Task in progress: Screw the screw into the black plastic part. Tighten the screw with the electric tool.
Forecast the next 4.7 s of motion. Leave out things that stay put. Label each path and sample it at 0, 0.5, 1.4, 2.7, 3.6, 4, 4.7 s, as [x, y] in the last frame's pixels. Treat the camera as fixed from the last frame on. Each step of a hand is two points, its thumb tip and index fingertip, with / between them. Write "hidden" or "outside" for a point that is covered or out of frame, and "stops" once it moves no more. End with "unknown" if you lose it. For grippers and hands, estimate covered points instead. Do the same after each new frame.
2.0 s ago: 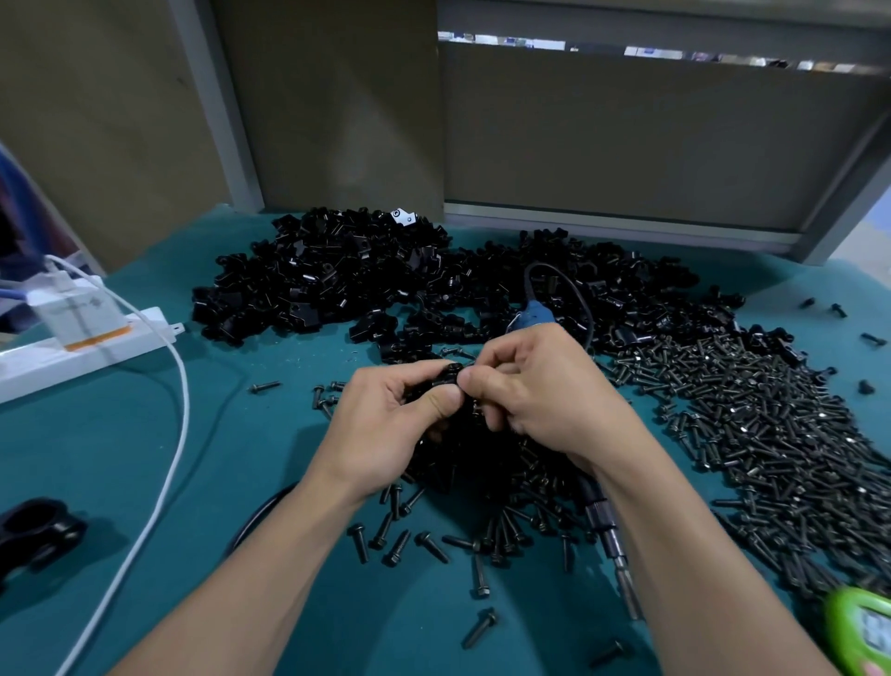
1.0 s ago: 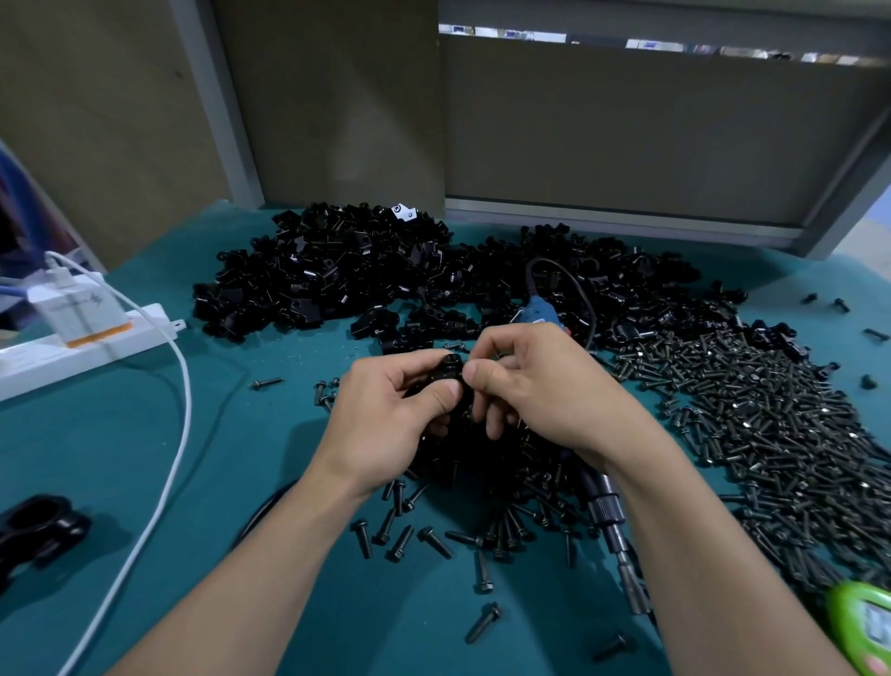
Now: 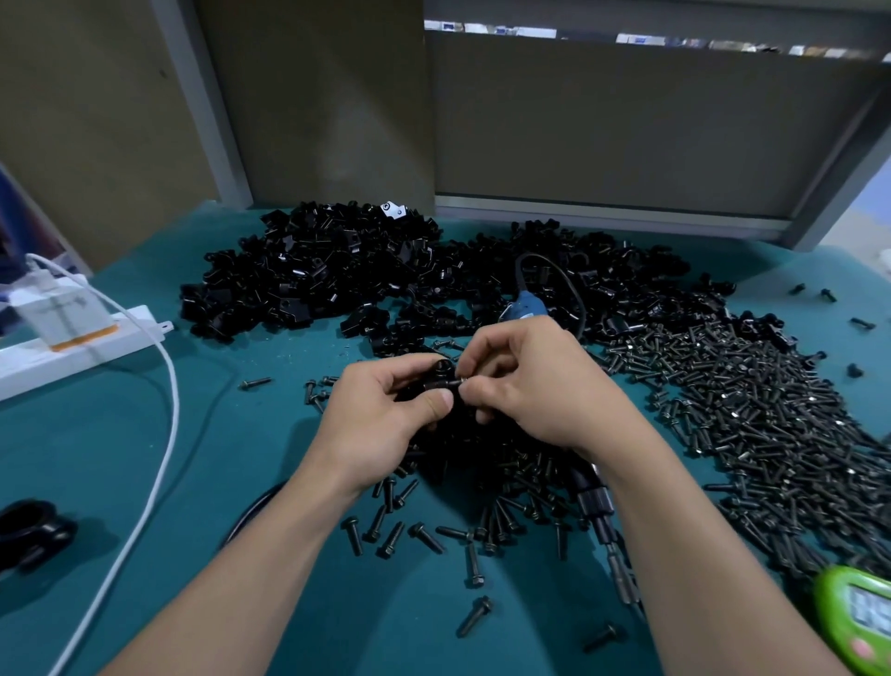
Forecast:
black plastic clamp: [434, 379] [432, 373] [430, 369] [407, 356] [442, 380] [439, 375] [432, 377]
blue electric screwdriver: [571, 449] [571, 449] [571, 449] [621, 336] [649, 350] [633, 347] [619, 348]
dark metal screw: [457, 382] [455, 374] [451, 365] [428, 349] [473, 378] [467, 375] [457, 376]
left hand: [449, 397]/[448, 357] [453, 384]/[454, 344] [449, 374]/[466, 350] [414, 362]/[407, 329] [460, 387]/[453, 345] [454, 384]/[443, 343] [449, 389]/[438, 346]
right hand: [462, 386]/[465, 385] [458, 375]/[465, 387] [452, 347]/[460, 387] [615, 282]/[595, 287] [634, 299]/[654, 314] [623, 296]/[640, 315] [607, 297]/[626, 312]

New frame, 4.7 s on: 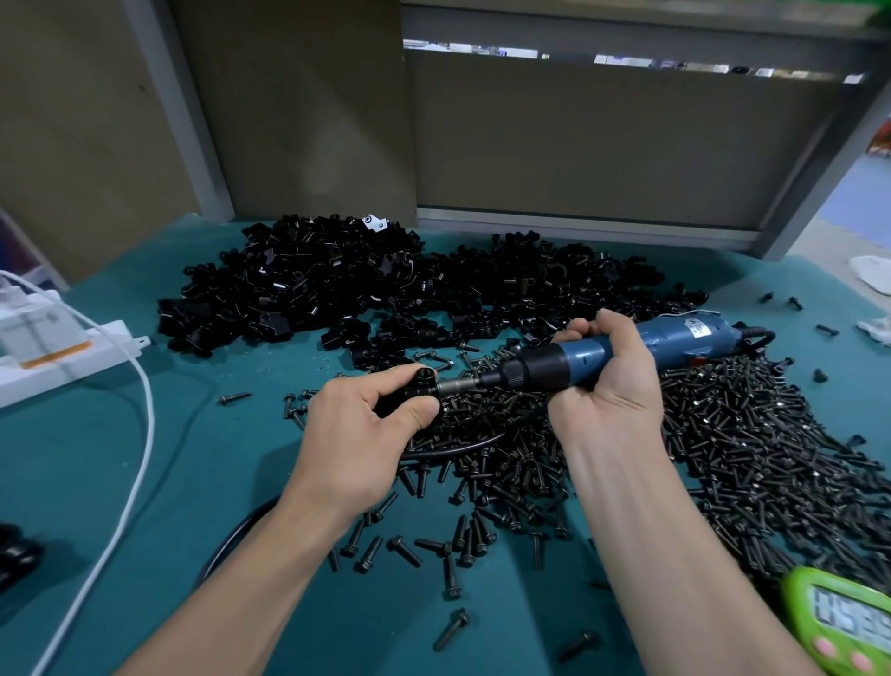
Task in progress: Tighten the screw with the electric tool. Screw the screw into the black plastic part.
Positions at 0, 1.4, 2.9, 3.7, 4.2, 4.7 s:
black plastic clamp: [411, 389] [413, 412] [375, 391] [412, 398] [429, 411] [432, 417]
blue electric screwdriver: [592, 358] [598, 340] [510, 386] [521, 390] stops
left hand: [427, 400]/[416, 358] [430, 402]/[438, 399] [402, 391]/[401, 384] [440, 420]/[442, 395] [453, 436]/[454, 407] [471, 456]/[453, 421]
right hand: [580, 308]/[598, 322] [580, 294]/[598, 297] [533, 365]/[547, 393] [518, 455]/[510, 463] [485, 422]/[487, 405] [489, 411]/[485, 421]

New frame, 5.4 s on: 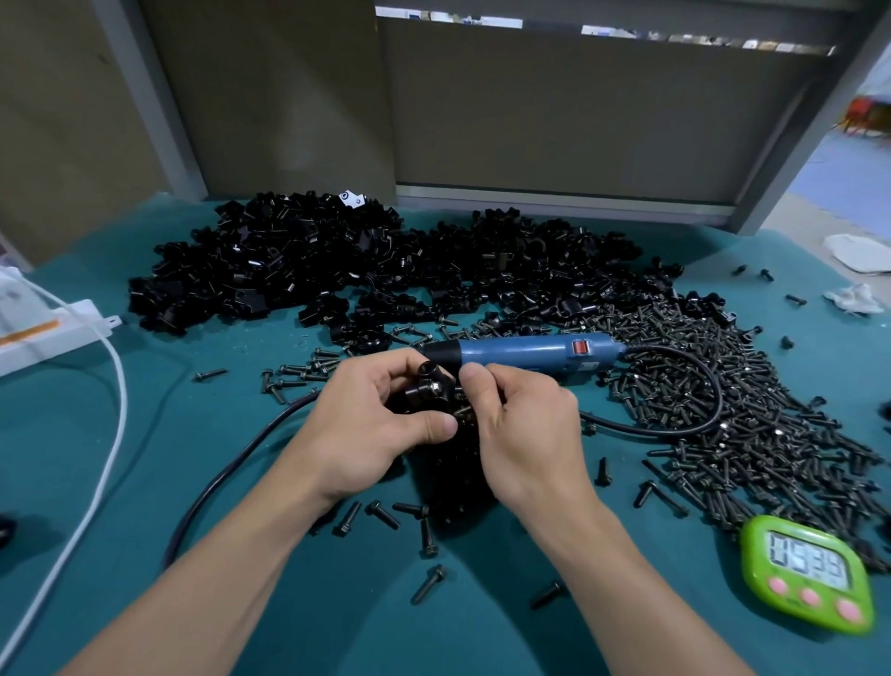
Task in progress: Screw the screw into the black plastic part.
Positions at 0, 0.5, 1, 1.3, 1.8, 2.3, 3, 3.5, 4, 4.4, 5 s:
left hand: [454, 430]/[446, 399] [445, 432]/[442, 399] [444, 433]/[438, 402] [448, 430]/[445, 400] [446, 434]/[447, 402] [461, 420]/[469, 373] [455, 420]/[445, 377] [458, 427]/[455, 389] [447, 410]/[451, 403] [455, 416]/[460, 402] [449, 431]/[444, 391]
right hand: [470, 361]/[489, 425] [458, 388]/[466, 408] [456, 395]/[460, 425] [457, 392]/[470, 431] [457, 409]/[455, 417] [469, 368]/[477, 420] [468, 394]/[452, 403] [470, 396]/[461, 421] [461, 414]/[450, 403] [467, 397]/[462, 417] [465, 399]/[462, 389]

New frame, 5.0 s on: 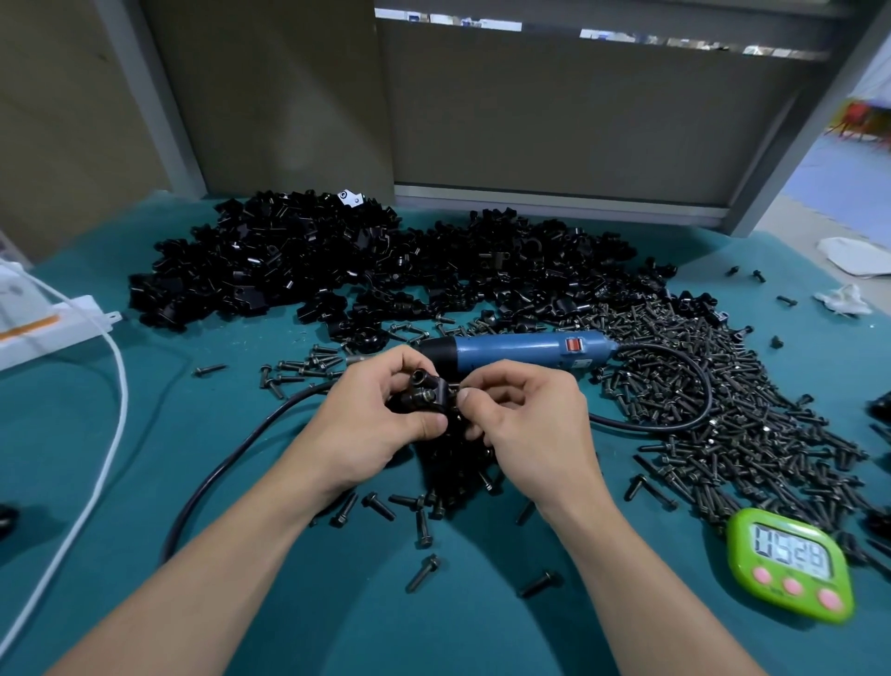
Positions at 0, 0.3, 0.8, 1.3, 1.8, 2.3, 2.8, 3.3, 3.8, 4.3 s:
black plastic clamp: [420, 393] [423, 385] [423, 388] [422, 393] [420, 398] [421, 392] [437, 401] [430, 406] [426, 399] [384, 373]
left hand: [444, 425]/[439, 386] [451, 416]/[446, 391] [446, 423]/[443, 394] [444, 424]/[442, 393] [439, 426]/[442, 395] [447, 417]/[447, 381] [452, 427]/[470, 382] [458, 441]/[458, 393] [447, 427]/[447, 384] [413, 396]/[393, 369]
right hand: [460, 394]/[456, 384] [463, 390]/[463, 384] [465, 396]/[462, 397] [462, 379]/[466, 402] [460, 386]/[462, 415] [457, 391]/[458, 418] [464, 377]/[462, 398] [464, 373]/[473, 421] [465, 368]/[455, 416] [522, 311]/[538, 336]

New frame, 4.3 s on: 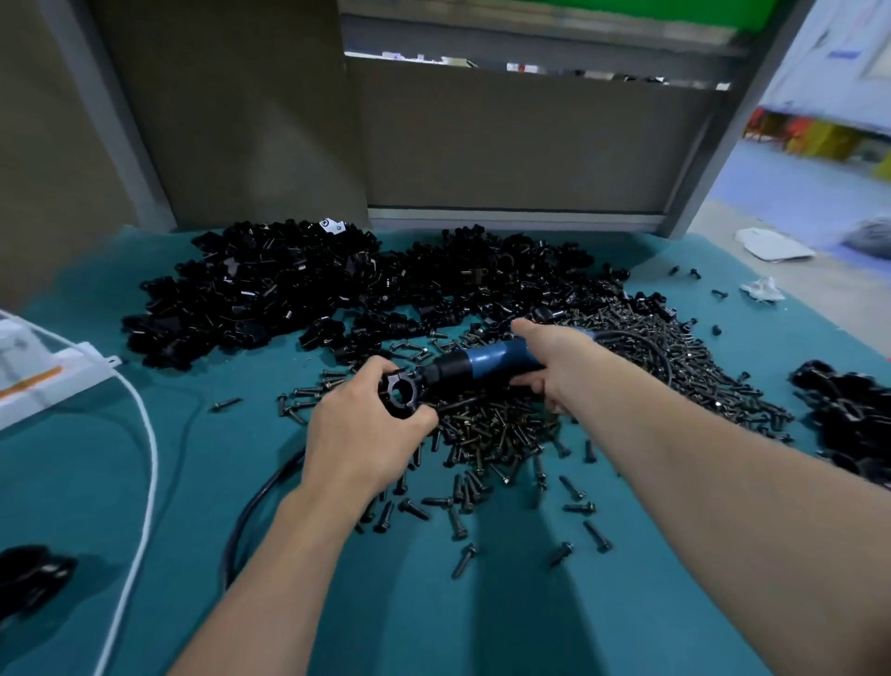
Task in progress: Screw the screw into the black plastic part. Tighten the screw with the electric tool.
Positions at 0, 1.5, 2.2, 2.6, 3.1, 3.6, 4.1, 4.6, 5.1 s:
black plastic clamp: [401, 392] [382, 391] [388, 390] [391, 392] [391, 396] [385, 387] [402, 394] stops
blue electric screwdriver: [498, 358] [567, 311] [562, 320] [559, 326] [556, 327] [549, 331] [548, 328] stops
left hand: [430, 409]/[408, 387] [422, 374]/[416, 383] [418, 365]/[424, 379] [427, 372]/[427, 373] [426, 385]/[426, 378] [415, 362]/[421, 363] [395, 358]/[394, 420] [385, 358]/[390, 432] [378, 360]/[378, 425]
right hand: [512, 324]/[526, 344] [522, 297]/[544, 284] [529, 293]/[549, 291] [523, 301]/[547, 294] [522, 299]/[543, 293] [520, 301]/[541, 301] [516, 299]/[536, 298] [513, 299]/[535, 292] [510, 297]/[532, 290]

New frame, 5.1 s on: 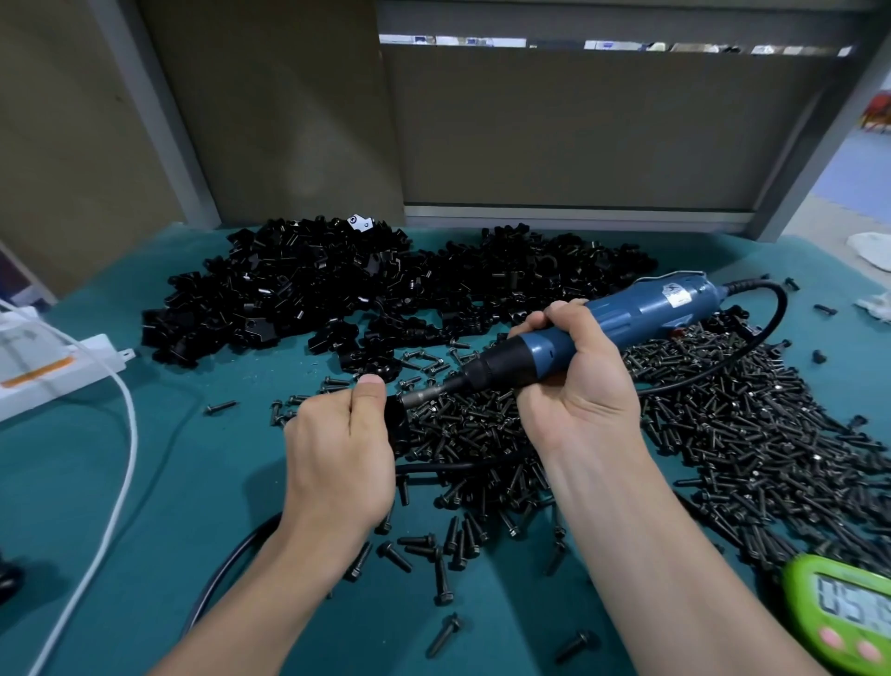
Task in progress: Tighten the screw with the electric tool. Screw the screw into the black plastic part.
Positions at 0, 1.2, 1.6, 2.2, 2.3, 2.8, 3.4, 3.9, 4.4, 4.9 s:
black plastic clamp: [391, 417] [397, 418] [394, 414] [385, 416] [380, 415] [277, 423] [314, 428] [61, 490] [4, 537] outside
blue electric screwdriver: [574, 340] [585, 332] [578, 334] [584, 338] [575, 344] [602, 340] [455, 397] stops
left hand: [370, 371]/[358, 450] [391, 386]/[411, 423] [386, 385]/[403, 424] [399, 383]/[411, 440] [388, 386]/[406, 442] [277, 395]/[287, 446] [309, 395]/[309, 373] outside outside [248, 373]/[240, 327]
right hand: [533, 304]/[562, 295] [565, 299]/[576, 275] [548, 297]/[571, 266] [586, 317]/[589, 261] [554, 312]/[576, 271] [572, 303]/[592, 266] [438, 370]/[496, 324] outside outside [329, 370]/[336, 329]

